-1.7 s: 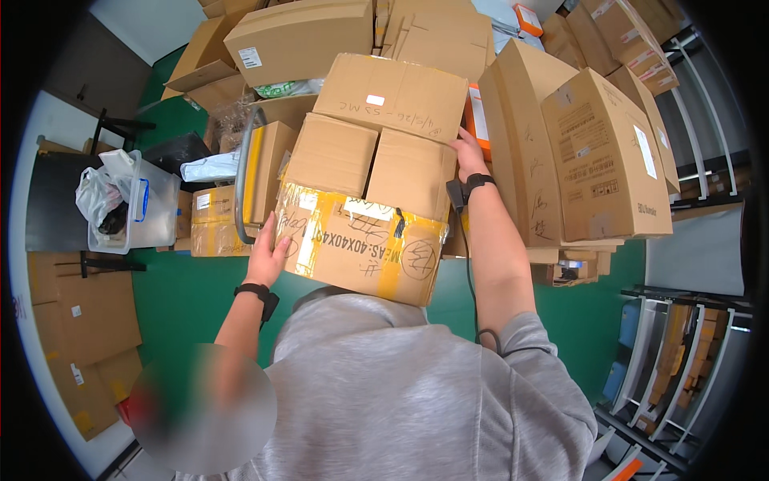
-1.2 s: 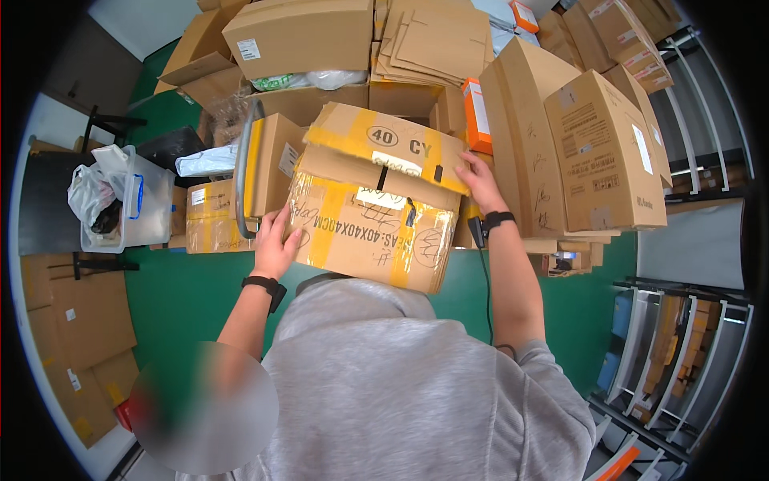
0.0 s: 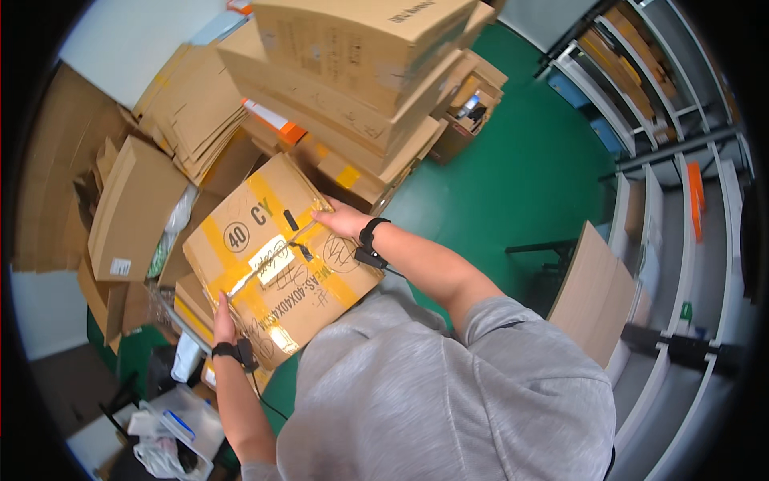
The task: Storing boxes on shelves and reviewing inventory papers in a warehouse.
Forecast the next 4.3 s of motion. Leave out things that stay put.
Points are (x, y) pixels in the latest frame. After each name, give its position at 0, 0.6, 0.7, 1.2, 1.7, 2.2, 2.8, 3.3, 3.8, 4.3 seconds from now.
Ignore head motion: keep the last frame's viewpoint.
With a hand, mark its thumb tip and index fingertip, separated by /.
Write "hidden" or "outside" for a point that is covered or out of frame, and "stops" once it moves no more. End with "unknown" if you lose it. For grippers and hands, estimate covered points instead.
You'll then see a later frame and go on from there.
yellow-taped cardboard box marked 40 CY: (276, 259) (274, 240) (273, 243) (311, 295) (334, 330) (404, 330) (622, 279) (659, 246) (677, 250) (676, 248)
left hand: (219, 293)/(232, 291) (208, 278)/(215, 274) (208, 285)/(210, 282) (244, 365)/(226, 350) (260, 380)/(247, 360) (314, 344)/(305, 321) (592, 298)/(573, 280) (652, 251)/(641, 239) (674, 234)/(668, 224) (677, 215)/(672, 210)
right hand: (312, 215)/(314, 200) (316, 206)/(318, 185) (319, 209)/(320, 187) (366, 265)/(361, 227) (405, 307)/(406, 274) (470, 336)/(481, 309) (644, 284)/(645, 266) (669, 256)/(667, 244) (680, 273)/(679, 265) (682, 275)/(679, 273)

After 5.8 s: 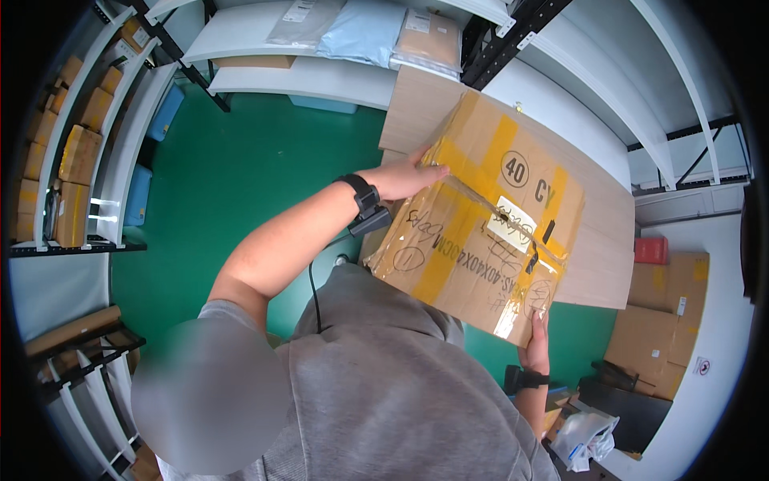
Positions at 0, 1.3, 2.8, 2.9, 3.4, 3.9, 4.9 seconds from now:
yellow-taped cardboard box marked 40 CY: (483, 219) (559, 446) (495, 220) (505, 203) (511, 176) (495, 174) (407, 203)
left hand: (450, 170)/(440, 148) (551, 441)/(544, 432) (451, 180)/(437, 161) (467, 164)/(454, 148) (474, 135)/(463, 123) (468, 129)/(455, 119) (324, 185)/(323, 162)
right hand: (540, 312)/(538, 297) (559, 469)/(564, 457) (507, 291)/(522, 278) (519, 268)/(531, 258) (524, 237)/(534, 232) (505, 242)/(516, 238) (446, 286)/(473, 261)

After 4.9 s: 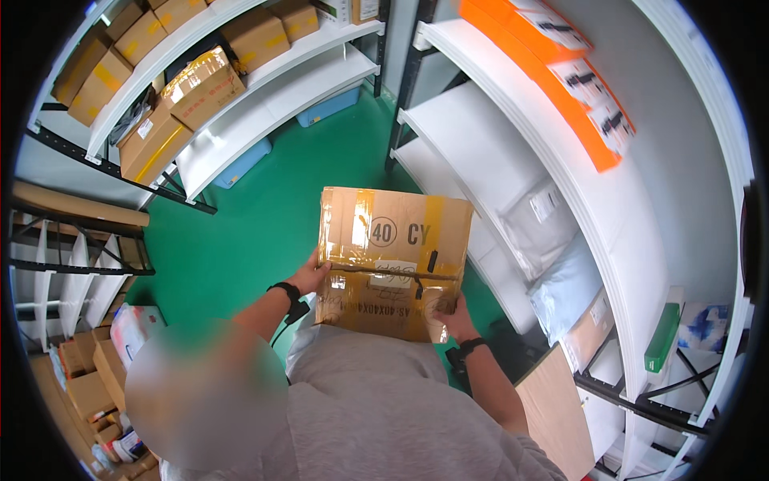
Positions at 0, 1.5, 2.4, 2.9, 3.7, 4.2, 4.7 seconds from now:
yellow-taped cardboard box marked 40 CY: (390, 262) (328, 162) (345, 146) (347, 153) (354, 142) (347, 140) (347, 141)
left hand: (327, 266)/(318, 245) (276, 148)/(283, 154) (300, 129)/(302, 137) (303, 141)/(304, 144) (315, 138)/(307, 131) (306, 154)/(306, 158) (284, 198)/(284, 209)
right hand: (433, 313)/(449, 288) (357, 173)/(374, 176) (380, 159)/(388, 171) (378, 161)/(387, 174) (381, 172)/(399, 186) (359, 167)/(351, 182) (381, 198)/(381, 208)

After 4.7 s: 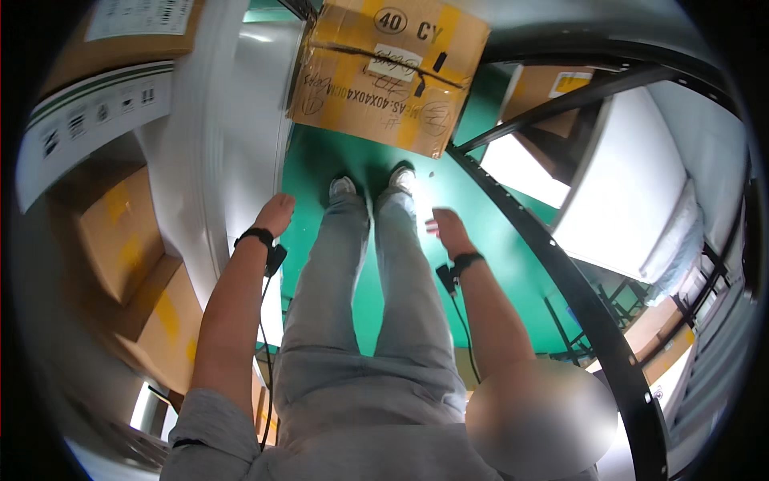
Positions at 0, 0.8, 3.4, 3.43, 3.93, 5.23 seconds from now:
left hand: (290, 197)/(291, 201) (349, 234)/(338, 224) (580, 416)/(580, 412) (580, 417)/(581, 413) (570, 448)/(572, 448) (560, 461)/(553, 462)
right hand: (434, 211)/(430, 212) (399, 399)/(399, 394) (510, 432)/(508, 429) (512, 431)/(510, 428) (527, 448)/(525, 449) (556, 469)/(545, 472)

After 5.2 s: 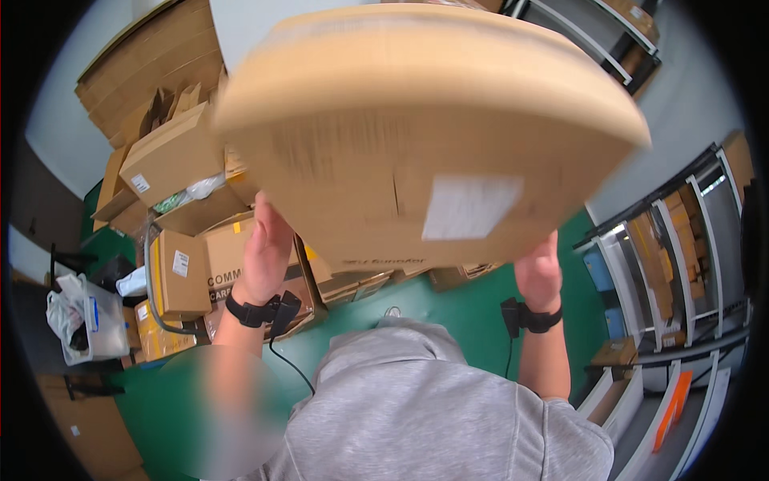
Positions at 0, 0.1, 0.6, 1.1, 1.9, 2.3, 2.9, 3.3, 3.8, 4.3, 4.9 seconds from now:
Joyoung cardboard box with white label: (427, 144) (452, 209) (583, 256) (596, 333) (637, 305) (637, 309) (655, 319) (666, 311) (679, 293) stops
left hand: (268, 224)/(294, 187) (297, 220)/(325, 190) (534, 241)/(544, 213) (597, 304)/(594, 297) (633, 278)/(639, 269) (644, 272)/(640, 277) (673, 289)/(666, 291) (675, 284)/(672, 285) (682, 273)/(681, 273) stops
right hand: (542, 262)/(533, 205) (583, 277)/(554, 232) (626, 351)/(618, 319) (621, 390)/(612, 371) (640, 335)/(647, 336) (662, 341)/(655, 337) (666, 339)/(663, 339) (677, 333)/(671, 329) (687, 310)/(682, 309) (684, 310)/(682, 308) (686, 302)/(685, 302)

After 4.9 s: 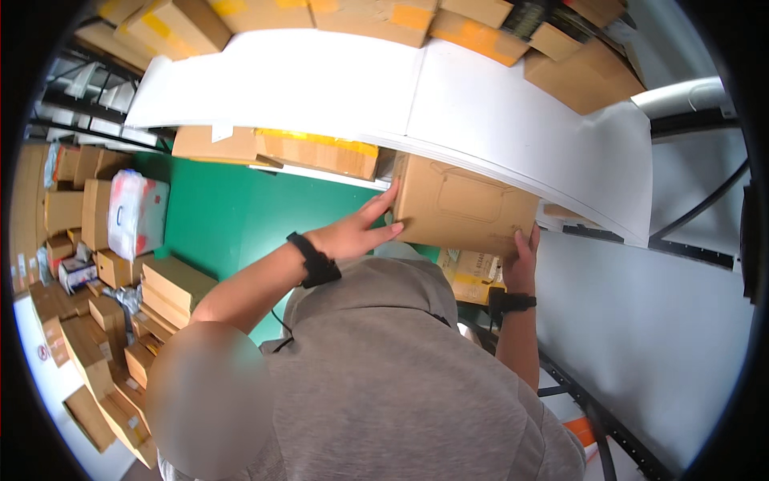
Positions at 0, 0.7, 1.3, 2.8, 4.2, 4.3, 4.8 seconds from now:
Joyoung cardboard box with white label: (464, 207) (448, 195) (465, 184) (446, 179) (443, 179) (445, 180) (431, 176)
cardboard box with yellow-taped top edge and red print: (318, 153) (318, 153) (336, 151) (330, 150) (324, 153) stops
left hand: (400, 225)/(394, 182) (394, 215)/(390, 167) (330, 164)/(328, 137) (348, 165)/(349, 139) (363, 167)/(359, 149) (363, 167)/(358, 148) (364, 175)/(360, 147)
right hand: (520, 232)/(524, 216) (502, 236)/(502, 227) (537, 219)/(519, 206) (524, 202)/(509, 188) (505, 201)/(502, 189) (494, 202)/(498, 195) (491, 184)/(492, 186)

